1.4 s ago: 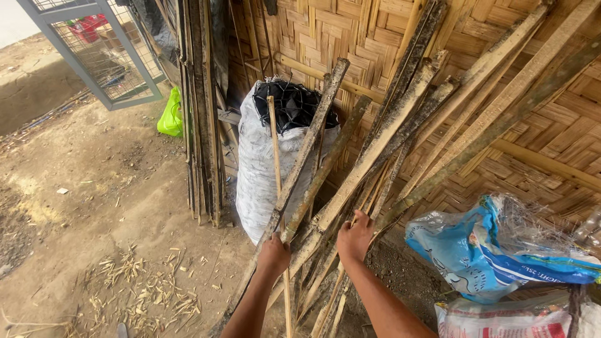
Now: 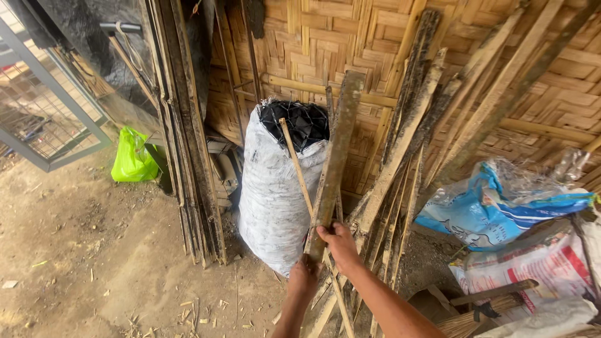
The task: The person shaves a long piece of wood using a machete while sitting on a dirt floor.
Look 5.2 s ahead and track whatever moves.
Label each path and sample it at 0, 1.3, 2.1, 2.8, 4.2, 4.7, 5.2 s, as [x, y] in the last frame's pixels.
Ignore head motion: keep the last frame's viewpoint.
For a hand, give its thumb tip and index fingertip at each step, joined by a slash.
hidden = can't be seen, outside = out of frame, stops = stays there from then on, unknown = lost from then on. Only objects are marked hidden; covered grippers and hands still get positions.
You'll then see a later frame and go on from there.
long weathered bamboo slat: [327, 199] outside outside outside outside outside outside
left hand: [316, 263]/[310, 258] outside outside outside outside outside outside
right hand: [319, 228]/[317, 230] outside outside outside outside outside outside

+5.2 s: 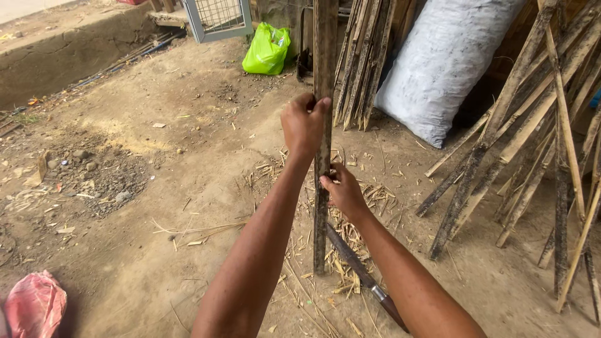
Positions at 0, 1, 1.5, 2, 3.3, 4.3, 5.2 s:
long weathered bamboo slat: [324, 122] [302, 122] [314, 136] [296, 136] [208, 149] [221, 158] [237, 152]
machete: [362, 274] [362, 274] [362, 270] [358, 270] [322, 262] [324, 259] [335, 259]
left hand: [327, 98]/[323, 108] [303, 88]/[300, 90] [314, 94]/[312, 97] [291, 88]/[288, 86] [211, 149]/[211, 151] [227, 147]/[228, 147] [250, 130]/[251, 157]
right hand: [323, 178]/[323, 172] [330, 193]/[335, 181] [377, 296]/[389, 278] [383, 320]/[390, 300] [323, 290]/[330, 291] [330, 297]/[333, 295] [333, 288]/[338, 286]

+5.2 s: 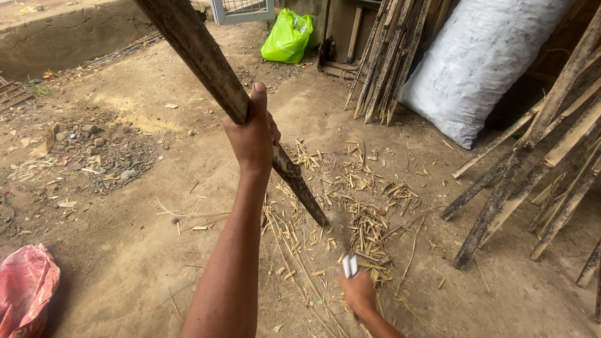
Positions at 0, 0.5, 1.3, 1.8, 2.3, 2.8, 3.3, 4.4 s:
long weathered bamboo slat: [244, 113] [241, 115] [247, 116] [248, 119] [242, 118] [239, 118] [238, 114] [273, 114]
machete: [347, 252] [338, 250] [340, 254] [368, 193] [337, 259] [346, 227] [340, 257] [347, 264]
left hand: [261, 87]/[260, 121] [255, 93]/[256, 121] [260, 90]/[261, 121] [261, 91]/[260, 121] [253, 92]/[257, 122] [252, 93]/[254, 124] [249, 90]/[253, 118] [291, 90]/[290, 123]
right hand: [341, 284]/[346, 282] [343, 289]/[345, 288] [342, 299]/[343, 297] [345, 242]/[348, 245] [339, 303]/[341, 300] [342, 274]/[345, 272] [345, 300]/[345, 303] [340, 281]/[341, 284]

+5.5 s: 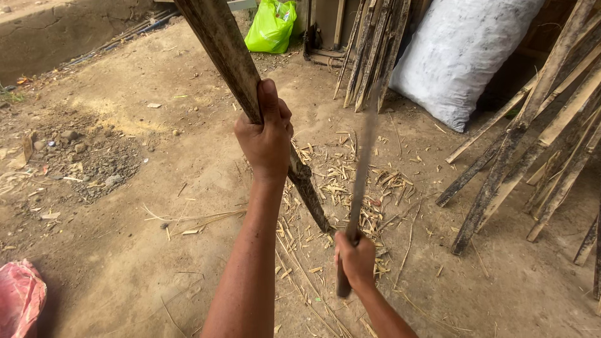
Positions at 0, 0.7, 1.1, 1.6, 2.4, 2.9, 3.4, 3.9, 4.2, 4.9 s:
long weathered bamboo slat: [258, 111] [252, 110] [237, 118] [292, 112] [281, 116] [269, 114] [266, 113] [260, 117] [258, 118] [238, 120]
machete: [358, 199] [341, 262] [345, 274] [340, 244] [346, 254] [384, 199] [348, 258] [358, 236] [350, 262] [388, 186]
left hand: [269, 88]/[282, 122] [261, 87]/[277, 121] [243, 89]/[261, 122] [311, 89]/[318, 119] [297, 91]/[305, 121] [282, 90]/[292, 97] [278, 86]/[288, 118] [269, 90]/[281, 114] [266, 91]/[282, 106] [255, 92]/[250, 125]
right hand: [336, 238]/[339, 247] [333, 286]/[339, 294] [345, 302]/[352, 307] [336, 285]/[339, 285] [343, 297]/[346, 300] [350, 251]/[355, 256] [343, 306]/[350, 308] [347, 274]/[349, 280] [349, 307]/[353, 309] [359, 243]/[366, 248]

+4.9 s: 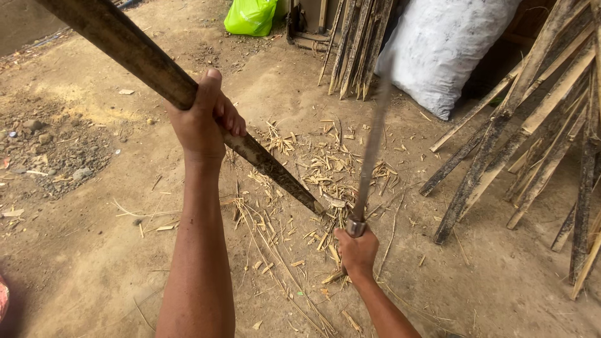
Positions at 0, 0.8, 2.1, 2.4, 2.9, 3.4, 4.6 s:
long weathered bamboo slat: [199, 105] [209, 101] [203, 102] [212, 99] stops
machete: [367, 174] [397, 163] [359, 208] [332, 247] [395, 170] [333, 252] [387, 170]
left hand: [217, 74]/[213, 111] [231, 73]/[227, 113] [214, 71]/[219, 109] [229, 73]/[230, 112] [221, 70]/[224, 107] [224, 73]/[226, 109] [227, 67]/[226, 107]
right hand: [339, 232]/[346, 237] [344, 223]/[348, 228] [337, 257]/[339, 260] [331, 293]/[335, 295] [344, 231]/[346, 233] [335, 297]/[336, 296] [341, 223]/[343, 228]

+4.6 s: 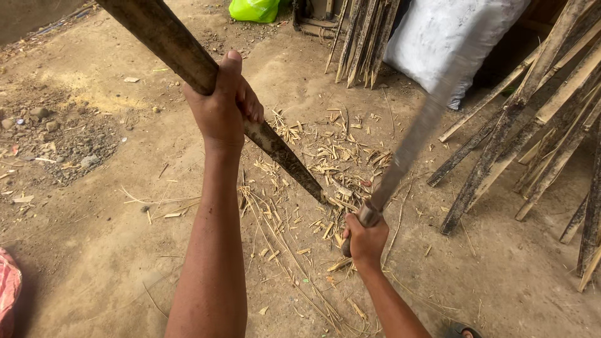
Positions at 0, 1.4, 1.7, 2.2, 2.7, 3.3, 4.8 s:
long weathered bamboo slat: [214, 86] [229, 90] [215, 90] [221, 84] [195, 86] [169, 108] [169, 100]
machete: [399, 164] [344, 246] [392, 173] [338, 257] [338, 250] [339, 258] [335, 250]
left hand: [234, 54]/[233, 96] [250, 64]/[252, 102] [233, 58]/[236, 98] [245, 56]/[250, 85] [153, 89]/[202, 95] [114, 98]/[172, 109] [114, 91]/[173, 102]
right hand: [349, 218]/[352, 223] [347, 292]/[350, 293] [354, 228]/[357, 230] [339, 307]/[343, 310] [340, 297]/[340, 298] [342, 303]/[343, 308] [336, 295]/[337, 299]

